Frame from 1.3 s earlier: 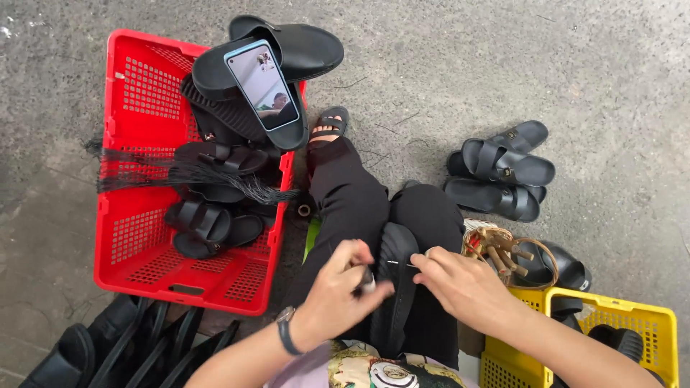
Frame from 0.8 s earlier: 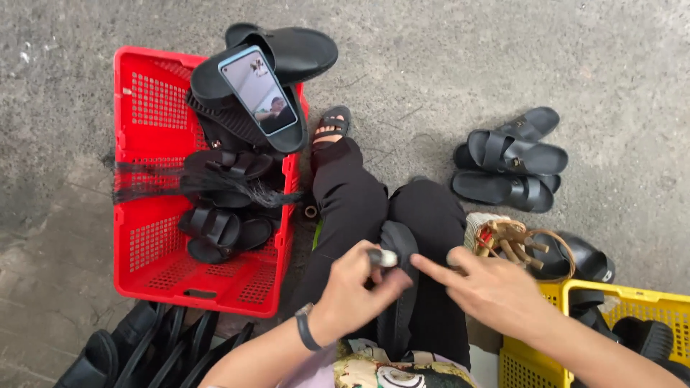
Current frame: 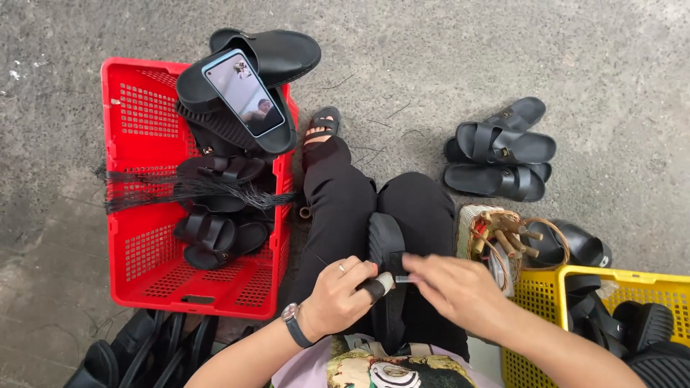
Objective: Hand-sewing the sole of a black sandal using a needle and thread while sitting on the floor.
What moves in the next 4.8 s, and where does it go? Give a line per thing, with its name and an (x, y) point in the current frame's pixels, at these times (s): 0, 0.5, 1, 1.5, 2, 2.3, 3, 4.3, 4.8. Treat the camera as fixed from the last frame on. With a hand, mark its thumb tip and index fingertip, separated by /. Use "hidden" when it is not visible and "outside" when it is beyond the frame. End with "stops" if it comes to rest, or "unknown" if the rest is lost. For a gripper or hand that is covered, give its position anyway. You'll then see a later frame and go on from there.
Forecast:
wooden-handled sewing awl: (415, 279) (422, 275) (430, 272) (420, 269) (414, 266) (409, 264) (414, 272) (434, 291) (447, 288)
left hand: (380, 275)/(380, 280) (393, 282)/(352, 269) (379, 187)/(404, 200) (319, 214)/(328, 178) (383, 274)/(376, 231) (384, 272)/(373, 229) (363, 258)/(363, 253) (384, 277)/(373, 284) (395, 270)/(380, 271)
right hand: (413, 282)/(404, 262) (417, 274)/(412, 268) (412, 269)/(405, 270) (430, 273)/(407, 257) (428, 273)/(400, 256) (411, 268)/(397, 253) (402, 277)/(404, 260) (403, 300)/(414, 259) (422, 286)/(420, 283)

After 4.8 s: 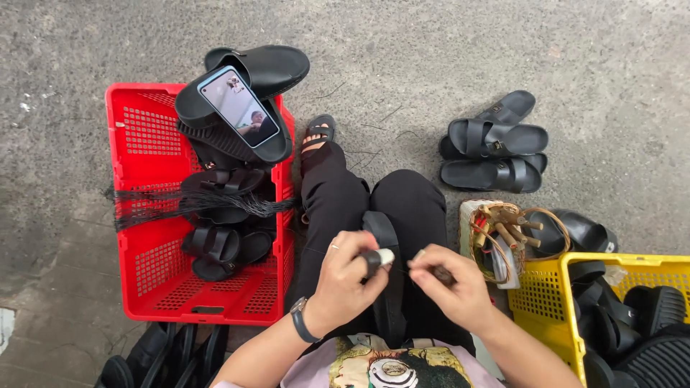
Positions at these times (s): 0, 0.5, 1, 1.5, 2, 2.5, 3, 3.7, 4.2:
wooden-handled sewing awl: (439, 274) (417, 279) (418, 275) (430, 284) (433, 273) (499, 253) (473, 311) hidden hidden
red thread snips: hidden (482, 289) (482, 289) (482, 289) (482, 289) (473, 284) (469, 281) (413, 259) (412, 259)
strand of black thread: hidden (387, 258) (384, 261) (386, 265) (380, 253) (366, 250) (376, 254) (391, 260) hidden
left hand: (388, 260)/(374, 262) (382, 259)/(385, 249) (382, 268)/(383, 243) (378, 272)/(354, 283) (349, 263)/(356, 253) (308, 237)/(318, 223) (403, 265)/(380, 276) (385, 259)/(385, 256) (345, 248)/(343, 212)
right hand: (415, 274)/(413, 271) (390, 275)/(388, 262) (392, 266)/(386, 257) (407, 285)/(404, 284) (414, 275)/(410, 275) (473, 249)/(469, 237) (472, 297)/(470, 279) (412, 266)/(415, 243) (413, 268)/(410, 243)

